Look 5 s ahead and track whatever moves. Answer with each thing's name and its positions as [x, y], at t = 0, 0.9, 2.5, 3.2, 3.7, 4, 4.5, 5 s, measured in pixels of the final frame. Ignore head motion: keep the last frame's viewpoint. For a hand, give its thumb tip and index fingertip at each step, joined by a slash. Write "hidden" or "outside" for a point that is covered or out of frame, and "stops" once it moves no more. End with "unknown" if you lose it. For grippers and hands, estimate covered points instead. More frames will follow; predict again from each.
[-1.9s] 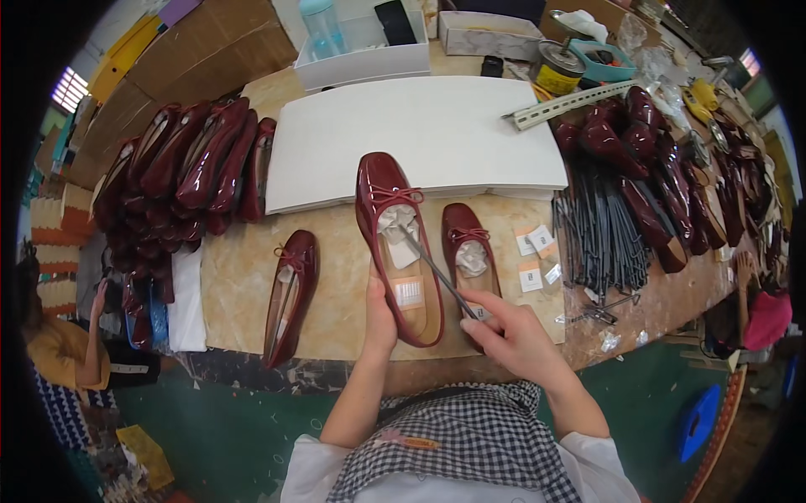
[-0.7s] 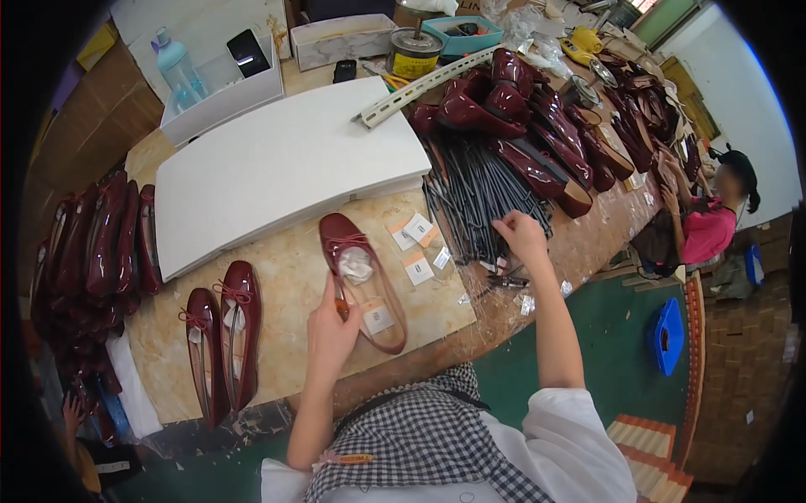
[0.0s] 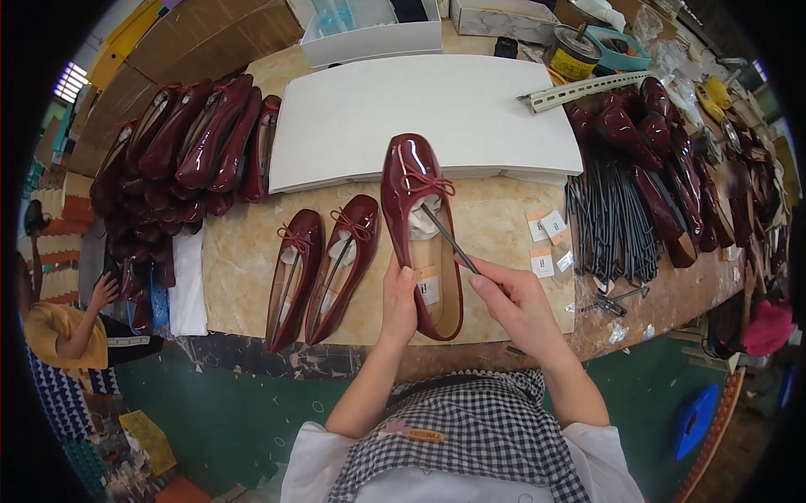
burgundy ballet flat: [422, 236] [400, 312] hidden hidden hidden hidden hidden hidden
burgundy ballet flat: hidden hidden [705, 171] [706, 186] [456, 298] [434, 284] [389, 292] [389, 292]
burgundy ballet flat: hidden hidden [711, 215] [722, 213] [480, 341] [473, 302] [422, 250] [422, 250]
burgundy ballet flat: hidden hidden hidden hidden [729, 238] [718, 220] [688, 239] [495, 263]
black plastic shoe stick: [453, 243] [393, 322] hidden hidden hidden hidden hidden hidden
white tissue paper sheet: hidden hidden hidden hidden hidden hidden [439, 110] [407, 115]
left hand: [408, 263]/[418, 239] [372, 303]/[358, 265] unknown
right hand: [477, 281]/[464, 258] [492, 270]/[481, 252] [703, 203]/[715, 200] [707, 178]/[701, 193] [503, 320]/[499, 308] [710, 234]/[717, 223] [650, 300]/[656, 307] [521, 316]/[532, 285]

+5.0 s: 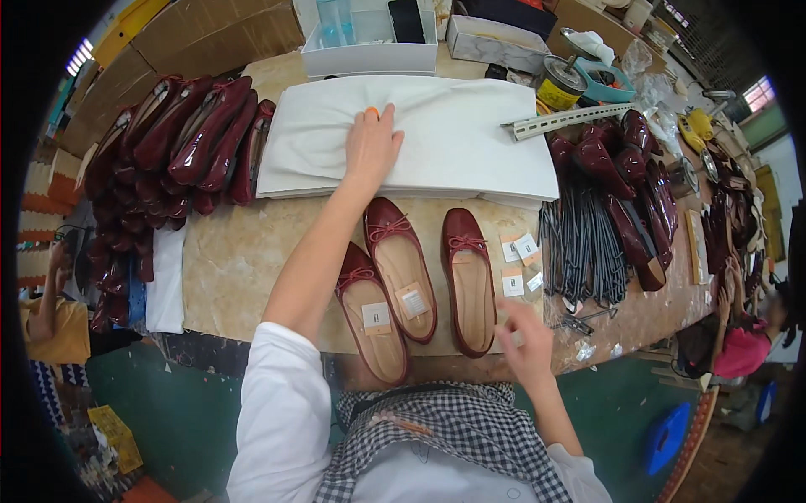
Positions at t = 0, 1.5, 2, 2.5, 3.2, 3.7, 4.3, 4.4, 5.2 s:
burgundy ballet flat: [373, 314] [373, 314] [373, 314] [373, 314] [373, 314] [373, 314] [373, 314] [373, 314] [347, 281]
burgundy ballet flat: [401, 268] [401, 268] [401, 268] [401, 268] [401, 268] [396, 259] [429, 292] stops
white tissue paper sheet: [397, 136] [451, 260] hidden hidden hidden [463, 249] stops
white tissue paper sheet: hidden [420, 142] [420, 142] [453, 216] [441, 257] [395, 255] [385, 244] stops
white tissue paper sheet: hidden hidden hidden hidden [393, 138] [393, 138] [393, 136] [430, 172] [390, 295]
left hand: [408, 144]/[400, 124] [489, 368]/[472, 317] [489, 291]/[467, 253] [483, 257]/[472, 255] [425, 310]/[424, 294] [448, 337]/[433, 331] [423, 163]/[413, 147] [456, 226]/[444, 222] [410, 339]/[402, 319]
right hand: [491, 332]/[503, 304] [464, 275]/[460, 253] [478, 261]/[488, 232] [524, 274]/[526, 247] [435, 261]/[435, 236] [401, 245]/[404, 209] [478, 284]/[481, 251] [497, 273]/[505, 240] [390, 272]/[382, 264]

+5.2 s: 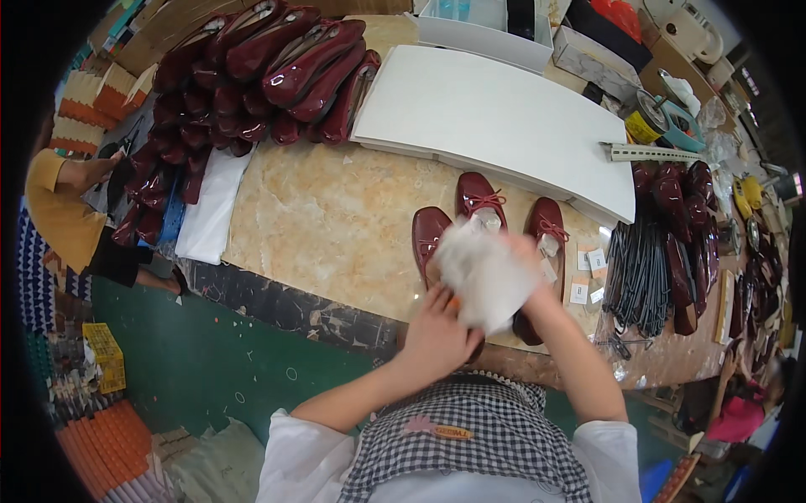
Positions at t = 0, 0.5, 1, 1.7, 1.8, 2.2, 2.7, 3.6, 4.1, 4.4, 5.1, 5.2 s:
burgundy ballet flat: [433, 249] [443, 275] [465, 261] [485, 232] [487, 231] [483, 229] [481, 217] [371, 233] stops
burgundy ballet flat: [481, 211] [481, 211] [481, 211] [481, 211] [481, 211] [481, 211] [481, 211] [480, 245] [471, 228] [487, 230] [418, 244] [418, 244]
black plastic shoe stick: hidden hidden hidden hidden [663, 333] [634, 300] [506, 233] [365, 239] stops
black plastic shoe stick: hidden hidden hidden hidden hidden hidden hidden hidden [550, 275] [519, 240] [413, 250] [413, 250]
white tissue paper sheet: [486, 220] [486, 220] hidden hidden hidden hidden hidden [483, 223] [482, 204] [499, 214] [440, 227] [440, 227]
white tissue paper sheet: [485, 270] [443, 280] [463, 257] [488, 207] [489, 207] [482, 206] [475, 200] [375, 210] stops
left hand: [478, 321]/[472, 300] [485, 358]/[469, 319] [435, 301]/[427, 264] [435, 230]/[492, 245] [438, 231]/[495, 245] [429, 234]/[489, 248] [443, 238]/[462, 213] [471, 268]/[455, 227] [452, 252]/[469, 246] [478, 266]/[475, 233] [490, 282]/[488, 235] [517, 290]/[517, 250]
right hand: [481, 249]/[474, 239] [450, 276]/[459, 229] [476, 241]/[499, 208] [662, 304]/[662, 298] [675, 304]/[673, 294] [630, 298]/[630, 295] [533, 284]/[526, 255] [630, 289]/[630, 302] [563, 316]/[565, 289] [539, 284]/[535, 257] [622, 288]/[623, 301] [620, 288]/[620, 300]

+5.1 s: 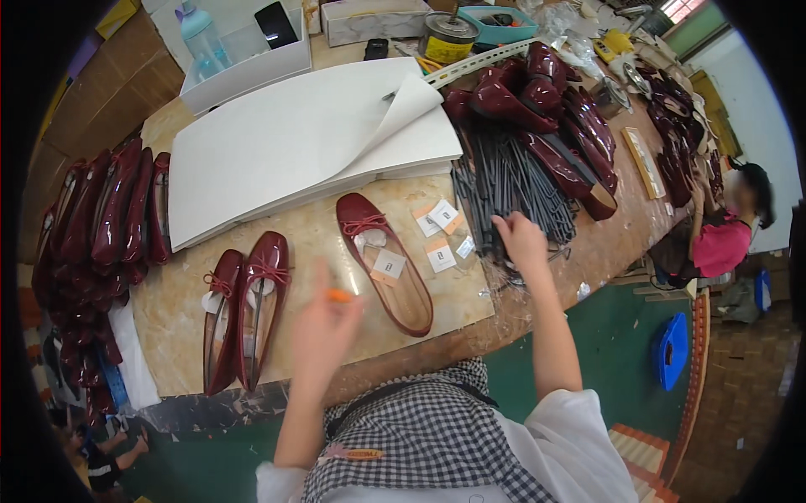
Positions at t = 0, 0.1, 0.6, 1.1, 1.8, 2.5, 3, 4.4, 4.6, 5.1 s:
burgundy ballet flat: [384, 264] [388, 256] [330, 259] [310, 270] [301, 331] hidden hidden hidden hidden hidden
burgundy ballet flat: hidden hidden hidden hidden hidden hidden [480, 108] [283, 310] [278, 305] [278, 305]
burgundy ballet flat: hidden hidden hidden hidden hidden hidden hidden [563, 184] [380, 277] [307, 284]
burgundy ballet flat: hidden hidden hidden hidden hidden hidden hidden [590, 179] [426, 225] [387, 273]
black plastic shoe stick: [215, 334] [215, 334] [215, 334] [215, 334] [209, 361] hidden hidden hidden hidden hidden
black plastic shoe stick: hidden hidden [448, 191] [347, 256] [294, 338] hidden hidden hidden hidden hidden
white tissue paper sheet: [370, 239] [370, 239] [316, 229] [301, 239] [304, 300] hidden hidden hidden hidden hidden
white tissue paper sheet: hidden hidden hidden hidden hidden hidden hidden [301, 132] [301, 132] [323, 169]
left hand: [339, 304]/[312, 264] [377, 290]/[359, 253] [308, 288]/[346, 271] [301, 310]/[305, 268] [278, 335]/[259, 311] unknown
right hand: [500, 217]/[512, 227] [497, 217]/[507, 228] [467, 238]/[468, 216] [356, 288]/[348, 261] [379, 284]/[365, 272] [451, 270]/[447, 260] [470, 102]/[486, 101] [577, 224]/[581, 222] [438, 295]/[419, 251] [426, 267]/[437, 217]

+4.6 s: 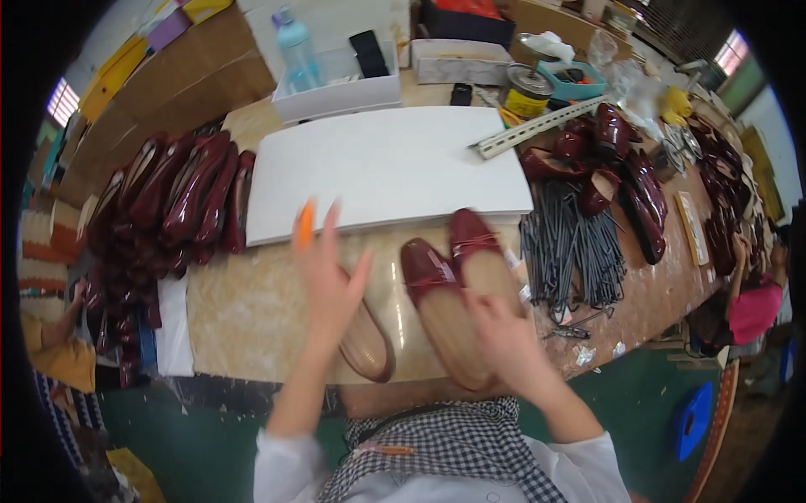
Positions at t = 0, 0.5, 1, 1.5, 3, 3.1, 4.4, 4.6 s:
burgundy ballet flat: [445, 313] [378, 309] [378, 309] [378, 309] [390, 319] [392, 319] [387, 306] [387, 306]
burgundy ballet flat: [485, 270] [444, 310] [444, 310] [432, 291] stops
white tissue paper sheet: [384, 166] [402, 208] [423, 343] [426, 289] [427, 270] stops
white tissue paper sheet: hidden hidden [365, 179] [365, 179] [393, 328] [389, 321] [387, 294] [387, 294]
white tissue paper sheet: hidden hidden hidden hidden [360, 177] [360, 177] [435, 363] [353, 344]
left hand: [367, 252]/[334, 204] [437, 262]/[424, 252] [422, 308]/[414, 271] [473, 368]/[456, 367] [443, 391]/[426, 382] [446, 395]/[428, 387] [399, 347]/[390, 331] [325, 308]/[331, 282]
right hand: [486, 335]/[475, 294] [481, 309]/[495, 265] [423, 368]/[426, 304] [434, 287]/[428, 268] [415, 328]/[397, 312] [408, 322]/[392, 306] [421, 338]/[404, 312] [377, 349]/[349, 299]

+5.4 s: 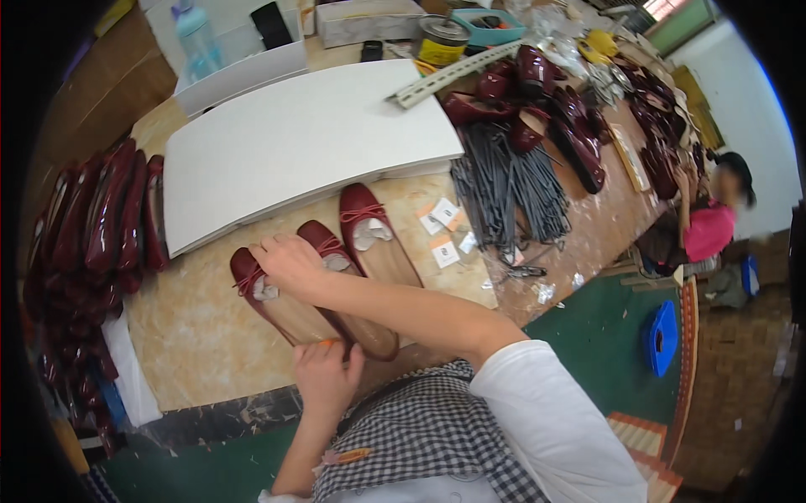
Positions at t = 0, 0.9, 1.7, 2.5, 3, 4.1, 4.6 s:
burgundy ballet flat: [285, 306] [277, 285] [262, 278] [246, 337] stops
burgundy ballet flat: [346, 287] [346, 287] [346, 287] [346, 294] [294, 269] [276, 308] [276, 308]
burgundy ballet flat: [379, 245] [379, 245] [379, 245] [379, 245] [379, 245] [379, 245] [344, 266]
black plastic shoe stick: hidden hidden [293, 269] [244, 347] stops
black plastic shoe stick: hidden hidden hidden hidden [343, 278] [273, 320] [273, 320]
white tissue paper sheet: [370, 233] [370, 233] [370, 233] [370, 233] [370, 233] [370, 233] [337, 237]
white tissue paper sheet: [335, 263] [335, 263] [335, 263] [330, 269] [285, 238] [261, 279] [261, 279]
white tissue paper sheet: [266, 288] [260, 255] [253, 248] [224, 309] stops
left hand: [354, 349]/[343, 350] [258, 318]/[292, 291] [254, 319]/[257, 279] [314, 323]/[291, 297] [302, 300]/[296, 276] [342, 300]/[308, 265] [343, 294]/[342, 272]
right hand: [273, 274]/[260, 245] [515, 198]/[518, 198] [319, 308]/[304, 283] [493, 196]/[503, 200] [393, 326]/[375, 293] [499, 204]/[507, 203] [444, 274]/[440, 244]

